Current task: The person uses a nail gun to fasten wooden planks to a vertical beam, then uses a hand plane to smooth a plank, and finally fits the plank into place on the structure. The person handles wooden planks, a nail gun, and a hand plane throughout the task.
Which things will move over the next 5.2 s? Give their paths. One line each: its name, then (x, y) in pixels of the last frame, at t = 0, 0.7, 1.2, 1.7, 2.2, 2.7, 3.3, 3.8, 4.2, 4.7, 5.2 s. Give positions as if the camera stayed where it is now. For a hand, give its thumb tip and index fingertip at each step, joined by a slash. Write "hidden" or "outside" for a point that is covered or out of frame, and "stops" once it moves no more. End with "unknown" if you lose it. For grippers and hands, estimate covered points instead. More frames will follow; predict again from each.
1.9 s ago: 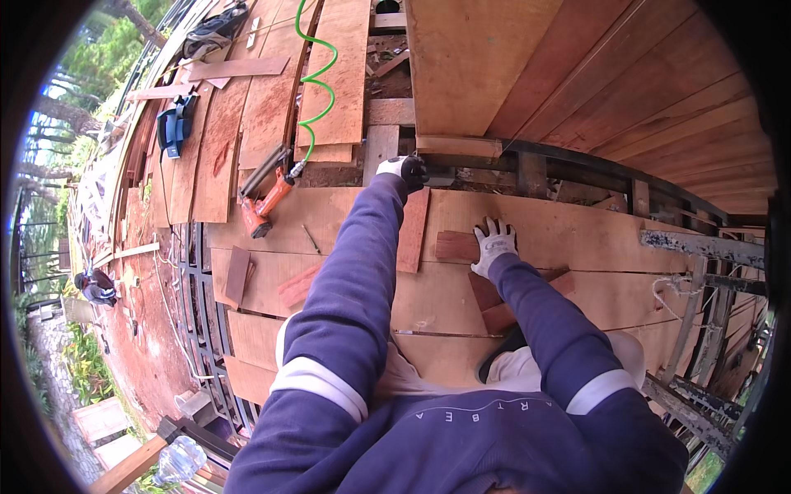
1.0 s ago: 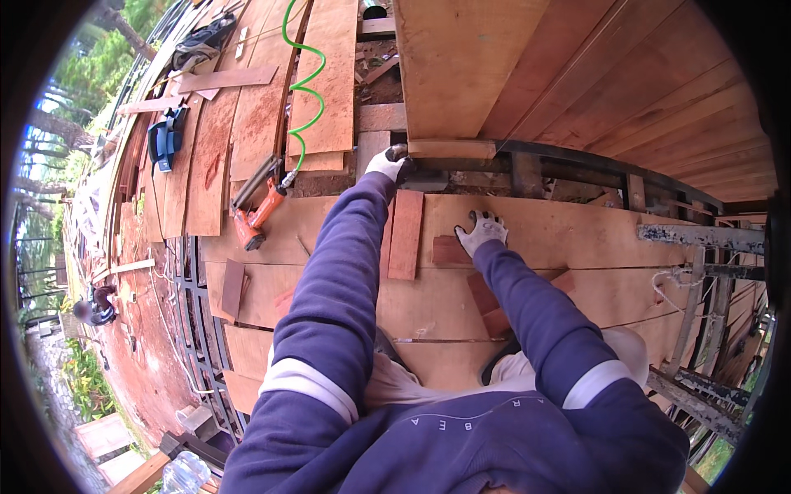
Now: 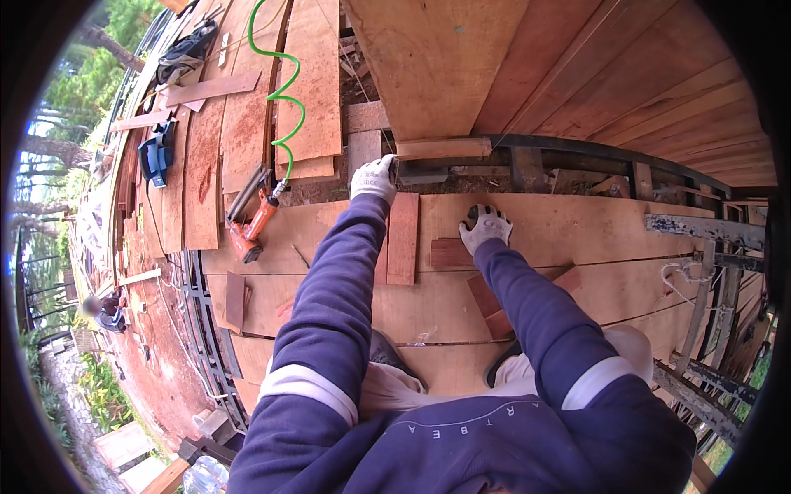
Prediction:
left hand: (388, 171)/(391, 159) (396, 172)/(395, 163) (405, 171)/(401, 167) (415, 169)/(416, 168) (398, 161)/(408, 166) (380, 165)/(388, 163) (420, 164)/(416, 165) (430, 167)/(430, 166) (396, 157)/(399, 159) (398, 170)/(405, 166) (424, 187)/(427, 180)
right hand: (464, 226)/(479, 211) (464, 226)/(480, 207) (462, 228)/(481, 208) (462, 226)/(477, 206) (461, 227)/(476, 204) (461, 227)/(477, 204) (463, 222)/(483, 199) (461, 213)/(480, 202) (421, 188)/(428, 183) (419, 193)/(421, 186) (408, 171)/(405, 166)

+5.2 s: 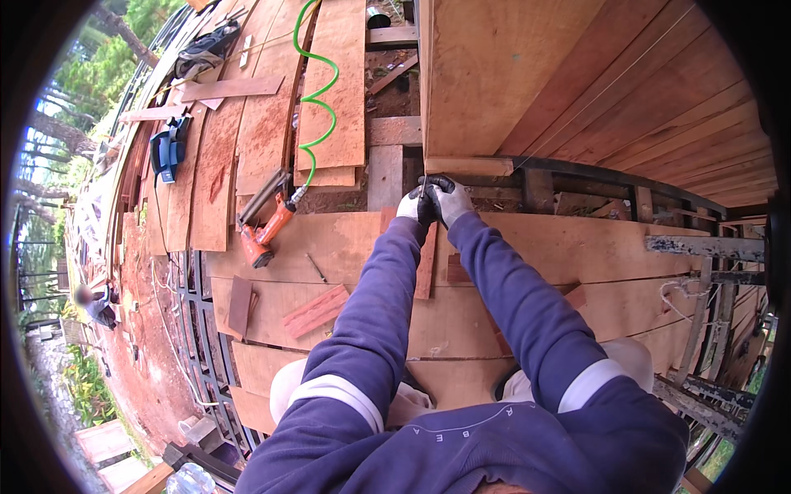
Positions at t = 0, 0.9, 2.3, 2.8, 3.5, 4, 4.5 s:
left hand: (444, 205)/(447, 198) (423, 180)/(420, 158) (426, 179)/(425, 173) stops
right hand: (430, 188)/(427, 184) (452, 181)/(451, 180) (440, 175)/(439, 165) (439, 172)/(437, 162) (438, 175)/(434, 165) stops

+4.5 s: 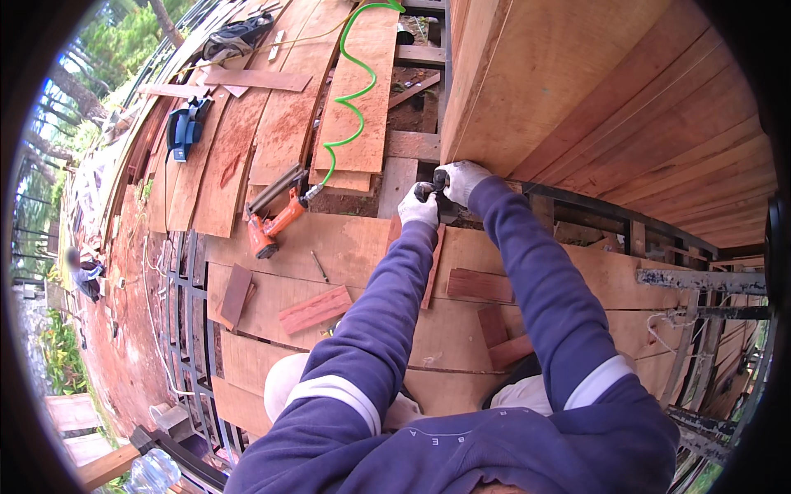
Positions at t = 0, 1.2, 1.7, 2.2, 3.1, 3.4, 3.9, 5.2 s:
right hand: (445, 187)/(439, 179) (435, 190)/(438, 180) (441, 190)/(441, 177) (447, 189)/(448, 173) (450, 187)/(452, 172) (454, 188)/(456, 173) (447, 183)/(445, 173) (449, 185)/(446, 171)

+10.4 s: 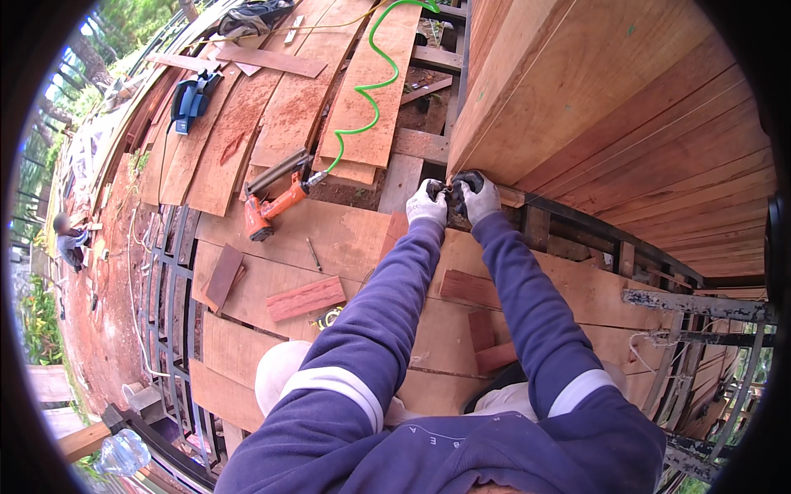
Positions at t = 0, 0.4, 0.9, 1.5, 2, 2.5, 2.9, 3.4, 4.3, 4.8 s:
thin white string: (514, 86) (508, 86) (506, 85) (511, 87) (502, 87) (507, 88) (508, 87) (509, 88) (508, 93) (500, 99)
right hand: (458, 181)/(455, 178) (454, 178)/(448, 176) (455, 190)/(454, 178) (449, 193)/(448, 180) (443, 186)/(446, 180) (446, 191)/(445, 181) (444, 188)/(446, 180) (444, 189)/(452, 180) (455, 204)/(460, 193) (449, 209)/(449, 199)

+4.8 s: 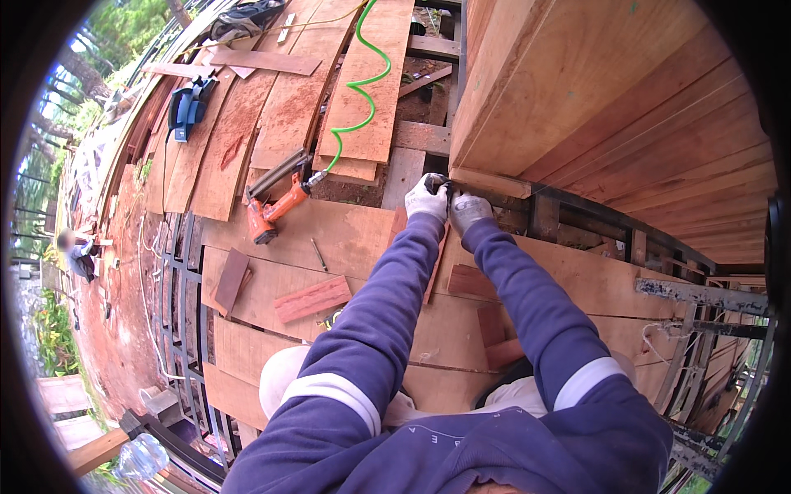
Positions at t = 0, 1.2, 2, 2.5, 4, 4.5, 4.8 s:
left hand: (443, 186)/(444, 182) (441, 182)/(440, 174) (432, 134)/(436, 132) (391, 153)/(401, 160) unknown
right hand: (458, 202)/(457, 191) (451, 215)/(451, 210) (489, 242)/(495, 240) (501, 273)/(508, 250) unknown

